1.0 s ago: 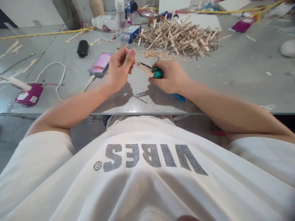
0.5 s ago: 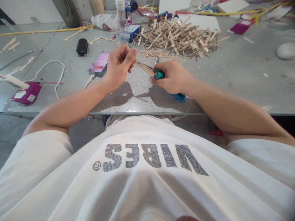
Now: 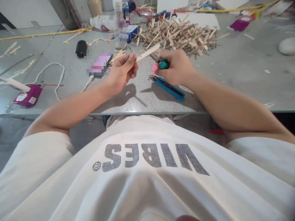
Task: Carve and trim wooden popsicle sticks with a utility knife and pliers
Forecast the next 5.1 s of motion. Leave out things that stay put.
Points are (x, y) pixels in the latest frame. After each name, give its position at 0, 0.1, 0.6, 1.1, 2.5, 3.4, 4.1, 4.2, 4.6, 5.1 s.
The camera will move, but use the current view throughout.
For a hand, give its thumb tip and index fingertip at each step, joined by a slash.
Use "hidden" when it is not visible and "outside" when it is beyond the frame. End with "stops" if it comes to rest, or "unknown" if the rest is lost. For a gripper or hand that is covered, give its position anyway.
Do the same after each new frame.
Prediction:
teal-handled needle-nose pliers: (162, 63) (161, 65) (160, 68) (158, 68) (156, 72) (156, 75) (158, 78) (158, 78) (160, 78) (162, 67)
wide wooden popsicle stick: (148, 52) (151, 57) (151, 61) (152, 65) (151, 66) (150, 79) (148, 77) (148, 77) (147, 76) (149, 55)
left hand: (137, 47)/(132, 68) (137, 46)/(132, 68) (140, 51)/(132, 69) (140, 55)/(133, 73) (142, 61)/(134, 63) (143, 62)/(126, 68) (139, 67)/(122, 70) (138, 67)/(122, 70) (143, 60)/(134, 65) (141, 60)/(136, 72)
right hand: (150, 76)/(162, 70) (152, 77)/(160, 70) (151, 76)/(159, 68) (155, 77)/(154, 68) (151, 78)/(148, 71) (155, 85)/(153, 77) (158, 87)/(160, 80) (158, 87)/(160, 81) (157, 87)/(160, 82) (163, 75)/(161, 73)

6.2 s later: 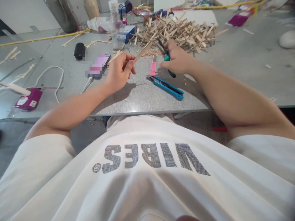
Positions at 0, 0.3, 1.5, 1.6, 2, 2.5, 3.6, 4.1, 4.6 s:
teal-handled needle-nose pliers: (166, 56) (171, 48) (158, 63) (158, 63) (160, 59) (158, 61) (156, 65) (167, 51) (156, 63)
wide wooden popsicle stick: (143, 52) (145, 54) (141, 57) (141, 57) (141, 58) (140, 56) (140, 61) (141, 59) (139, 56)
left hand: (135, 63)/(135, 63) (135, 62)/(132, 64) (135, 67)/(129, 65) (136, 66)/(129, 65) (134, 66)/(126, 65) (135, 65)/(125, 64) (141, 65)/(128, 66) (136, 64)/(125, 65) (137, 61)/(125, 65)
right hand: (161, 67)/(164, 55) (158, 53)/(157, 46) (151, 71)/(144, 65) (151, 71)/(145, 65) (153, 66)/(150, 63) (149, 71)/(146, 64) (155, 71)/(153, 65) (160, 59)/(162, 58) (149, 70)/(150, 64)

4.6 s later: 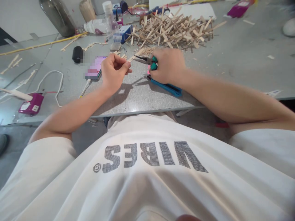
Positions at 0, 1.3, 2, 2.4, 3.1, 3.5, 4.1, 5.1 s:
teal-handled needle-nose pliers: (153, 62) (158, 58) (154, 64) (154, 64) (163, 57) (162, 60) (162, 64) (167, 64)
wide wooden popsicle stick: (136, 56) (133, 55) (138, 59) (139, 62) (121, 60) (122, 62) (124, 59) (143, 67)
narrow wooden stick: hidden hidden hidden hidden hidden hidden (124, 65) (146, 61)
left hand: (134, 61)/(123, 65) (134, 61)/(119, 63) (135, 66)/(125, 67) (132, 65)/(126, 67) (111, 65)/(116, 64) (116, 71)/(119, 72) (119, 69)/(120, 67) (136, 73)/(128, 74)
right hand: (146, 69)/(147, 63) (151, 65)/(151, 61) (152, 69)/(151, 62) (153, 70)/(151, 62) (154, 68)/(162, 62) (152, 71)/(159, 65) (147, 66)/(160, 61) (150, 54)/(151, 62)

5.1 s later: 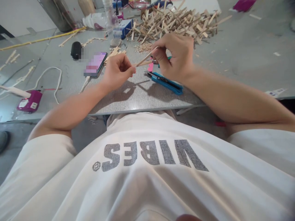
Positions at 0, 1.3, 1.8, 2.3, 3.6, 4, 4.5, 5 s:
wide wooden popsicle stick: (143, 63) (140, 53) (139, 58) (146, 55) (145, 56) (146, 55) (149, 60) (149, 59)
narrow wooden stick: (147, 57) (140, 61) (144, 63) (143, 63) (131, 63) (133, 69) (140, 72) (140, 70)
left hand: (136, 70)/(128, 71) (135, 67)/(133, 73) (137, 69)/(134, 74) (140, 67)/(140, 75) (143, 67)/(136, 74) (143, 72)/(137, 75) stops
right hand: (151, 49)/(151, 58) (142, 68)/(142, 69) (141, 66)/(140, 69) (141, 67)/(140, 67) (138, 69)/(143, 72) (139, 69)/(140, 71) (140, 68)/(143, 71) (146, 63)/(143, 65)

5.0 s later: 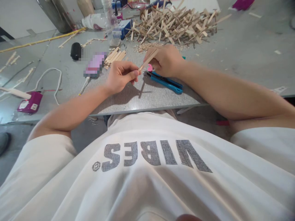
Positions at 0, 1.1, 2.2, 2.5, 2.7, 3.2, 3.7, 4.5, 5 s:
wide wooden popsicle stick: (149, 60) (143, 55) (149, 46) (147, 48) (147, 45) (146, 45) (138, 70) (138, 85) (141, 87)
narrow wooden stick: (140, 70) hidden (152, 102) (140, 77) (136, 71) (131, 69) (127, 72) (132, 72) (132, 72)
left hand: (144, 72)/(137, 76) (139, 68)/(134, 74) (138, 98)/(139, 103) (130, 82)/(130, 83) (122, 74)/(125, 75) (124, 74)/(120, 74) (125, 79)/(117, 75) unknown
right hand: (145, 63)/(143, 65) (147, 52)/(145, 57) (158, 53)/(152, 53) (152, 55)/(151, 55) (157, 53)/(151, 53) (149, 56)/(150, 55) (147, 75)/(148, 75) (149, 74)/(163, 70) (152, 78)/(162, 72)

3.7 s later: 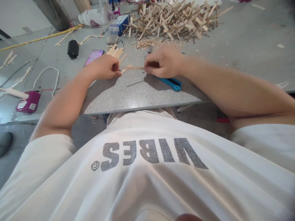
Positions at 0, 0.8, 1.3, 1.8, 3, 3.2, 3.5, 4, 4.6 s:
blue utility knife: (170, 83) (170, 83) (168, 79) (164, 81) (148, 74) (148, 75) stops
wide wooden popsicle stick: (136, 68) (137, 82) (140, 85) (139, 89) (135, 77) (136, 76) stops
right hand: (146, 72)/(147, 72) (148, 71)/(162, 67) (151, 75)/(161, 69) (150, 80)/(154, 69) (137, 80)/(148, 83) (138, 79)/(149, 82) (136, 80)/(148, 84) (136, 80)/(150, 83) (136, 79)/(151, 82)

